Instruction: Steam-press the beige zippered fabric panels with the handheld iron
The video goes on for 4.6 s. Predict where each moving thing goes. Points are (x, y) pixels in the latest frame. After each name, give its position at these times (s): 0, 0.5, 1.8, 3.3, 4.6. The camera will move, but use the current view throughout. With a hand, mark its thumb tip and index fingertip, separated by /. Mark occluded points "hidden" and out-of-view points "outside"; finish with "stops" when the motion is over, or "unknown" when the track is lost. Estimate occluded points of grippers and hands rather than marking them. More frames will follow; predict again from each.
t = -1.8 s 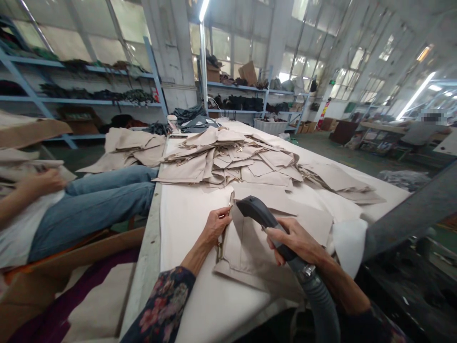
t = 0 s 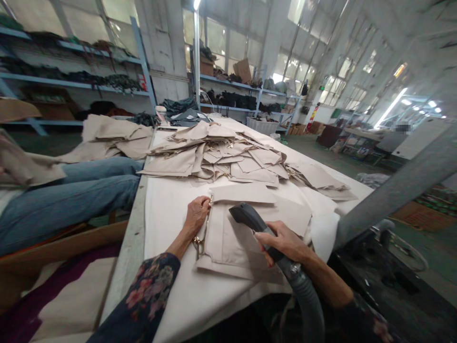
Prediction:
black handheld iron with gray hose: (257, 226) (235, 209) (273, 214) (318, 252) hidden
beige zippered fabric panel: (239, 233) (236, 232) (228, 228) (226, 224) (206, 195)
left hand: (209, 201)/(213, 203) (211, 205)/(216, 205) (196, 198)/(194, 200) (187, 199)/(182, 199) (215, 221)/(226, 212)
right hand: (256, 235)/(261, 246) (228, 212)/(234, 220) (271, 221)/(271, 230) (327, 279)/(329, 299) unknown

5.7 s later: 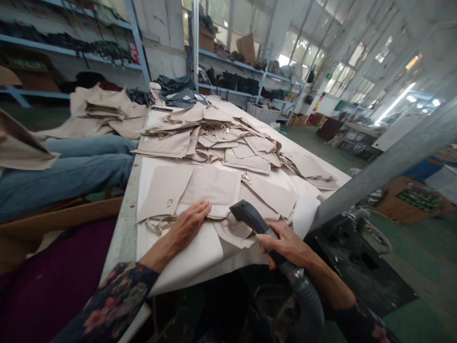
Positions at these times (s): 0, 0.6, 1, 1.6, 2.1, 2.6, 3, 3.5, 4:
black handheld iron with gray hose: (257, 224) (255, 202) (250, 224) (249, 224) (246, 213) (245, 204) (260, 193) (198, 213) (195, 217)
beige zippered fabric panel: (193, 192) (190, 195) (189, 194) (189, 194) (189, 193) (198, 191) (199, 196) (202, 189) (203, 191)
left hand: (205, 216)/(213, 207) (205, 215)/(213, 209) (205, 215)/(213, 209) (206, 216)/(214, 210) (188, 199)/(187, 202) (167, 202)/(168, 205) (172, 202)/(171, 206) (175, 202)/(173, 205) (176, 203)/(175, 205)
right hand: (257, 235)/(263, 245) (251, 211)/(255, 224) (251, 236)/(258, 247) (247, 235)/(256, 247) (246, 222)/(252, 237) (249, 218)/(254, 231) (262, 210)/(265, 225) (197, 226)/(206, 236) (195, 231)/(203, 238)

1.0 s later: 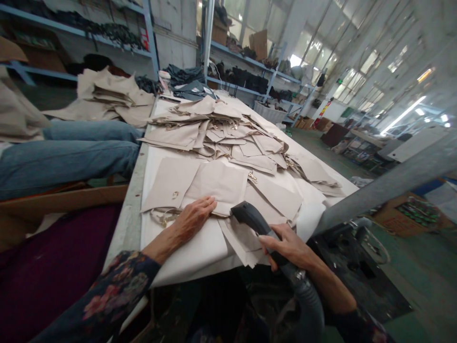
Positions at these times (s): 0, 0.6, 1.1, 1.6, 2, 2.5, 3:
black handheld iron with gray hose: (258, 224) (257, 224) (255, 213) (257, 204) (273, 194) (207, 208) (204, 213)
beige zippered fabric panel: (196, 189) (197, 188) (197, 187) (205, 186) (206, 192) (210, 185) (211, 187)
left hand: (211, 211)/(219, 205) (212, 212)/(220, 206) (196, 193)/(194, 196) (174, 194)/(174, 198) (179, 195)/(177, 198) (182, 195)/(179, 198) (183, 196)/(182, 199)
right hand: (260, 236)/(266, 248) (256, 235)/(263, 248) (256, 222)/(260, 238) (261, 219)/(264, 232) (275, 212)/(275, 227) (207, 222)/(214, 233) (204, 226)/(211, 235)

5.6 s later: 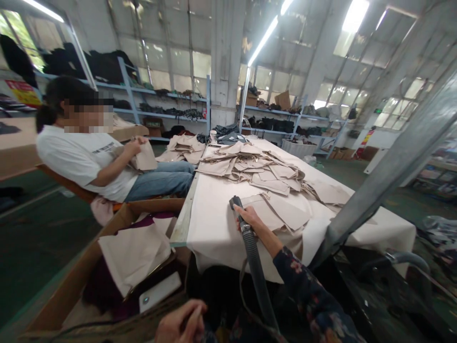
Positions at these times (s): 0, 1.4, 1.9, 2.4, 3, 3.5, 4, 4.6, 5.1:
black handheld iron with gray hose: (239, 212) (233, 206) (243, 190) (241, 186) (242, 183) (243, 183) (238, 182) (243, 186) (237, 185)
beige zippered fabric panel: (275, 213) hidden (251, 202) (248, 206) (252, 202) (250, 201) (247, 204) stops
left hand: (212, 286)/(216, 290) (238, 205)/(235, 213) (247, 193)/(244, 198) (246, 189)/(243, 195) (247, 186)/(243, 190) (247, 185)/(244, 191) (242, 184)/(240, 190) (247, 189)/(245, 194) (241, 187)/(240, 192)

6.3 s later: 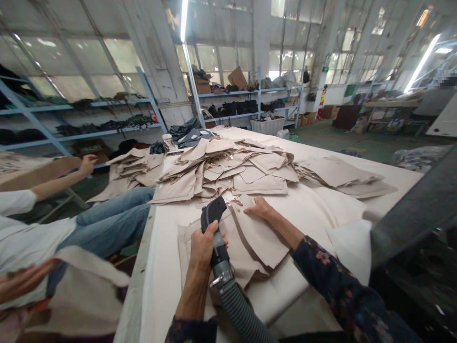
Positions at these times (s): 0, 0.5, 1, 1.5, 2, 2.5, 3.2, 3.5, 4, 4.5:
black handheld iron with gray hose: (211, 218) (214, 219) (226, 219) (221, 219) (206, 217) (206, 217) (202, 222) (215, 224) (227, 227) (219, 225)
beige zippered fabric panel: (241, 243) (249, 204) (237, 206) (235, 217) (234, 232) (242, 203) (239, 197) (243, 195) (241, 199) (240, 199)
left hand: (221, 221)/(222, 232) (223, 220)/(224, 233) (236, 223)/(232, 234) (230, 222)/(228, 233) (217, 219)/(217, 229) (216, 220)/(217, 230) (213, 221)/(214, 231) (224, 225)/(225, 235) (234, 228)/(235, 239) (227, 226)/(228, 235)
right hand: (245, 211)/(248, 208) (263, 182)/(261, 185) (249, 192)/(248, 198) (242, 201)/(250, 208) (242, 206)/(242, 212) (259, 190)/(256, 196) (240, 213)/(247, 193) (243, 212)/(255, 194) (246, 199)/(246, 198) (247, 197)/(245, 195)

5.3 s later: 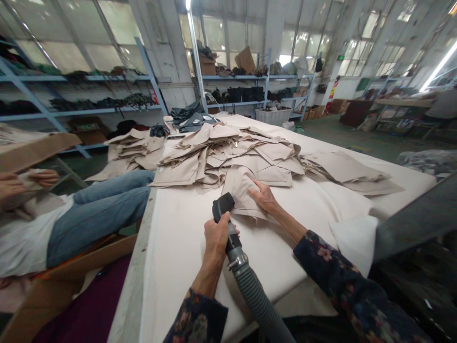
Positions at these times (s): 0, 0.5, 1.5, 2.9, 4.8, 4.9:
black handheld iron with gray hose: (222, 211) (208, 208) (216, 206) (213, 202) (209, 204) (209, 204)
beige zippered fabric panel: (243, 191) (242, 185) (251, 208) (253, 233) hidden (250, 230)
left hand: (231, 212)/(232, 223) (217, 208)/(220, 218) (224, 207)/(224, 217) (221, 204)/(222, 216) (219, 206)/(219, 219) (218, 206)/(218, 218)
right hand: (249, 188)/(246, 184) (252, 185)/(248, 180) (241, 177)/(237, 180) (241, 189)/(248, 196) unknown

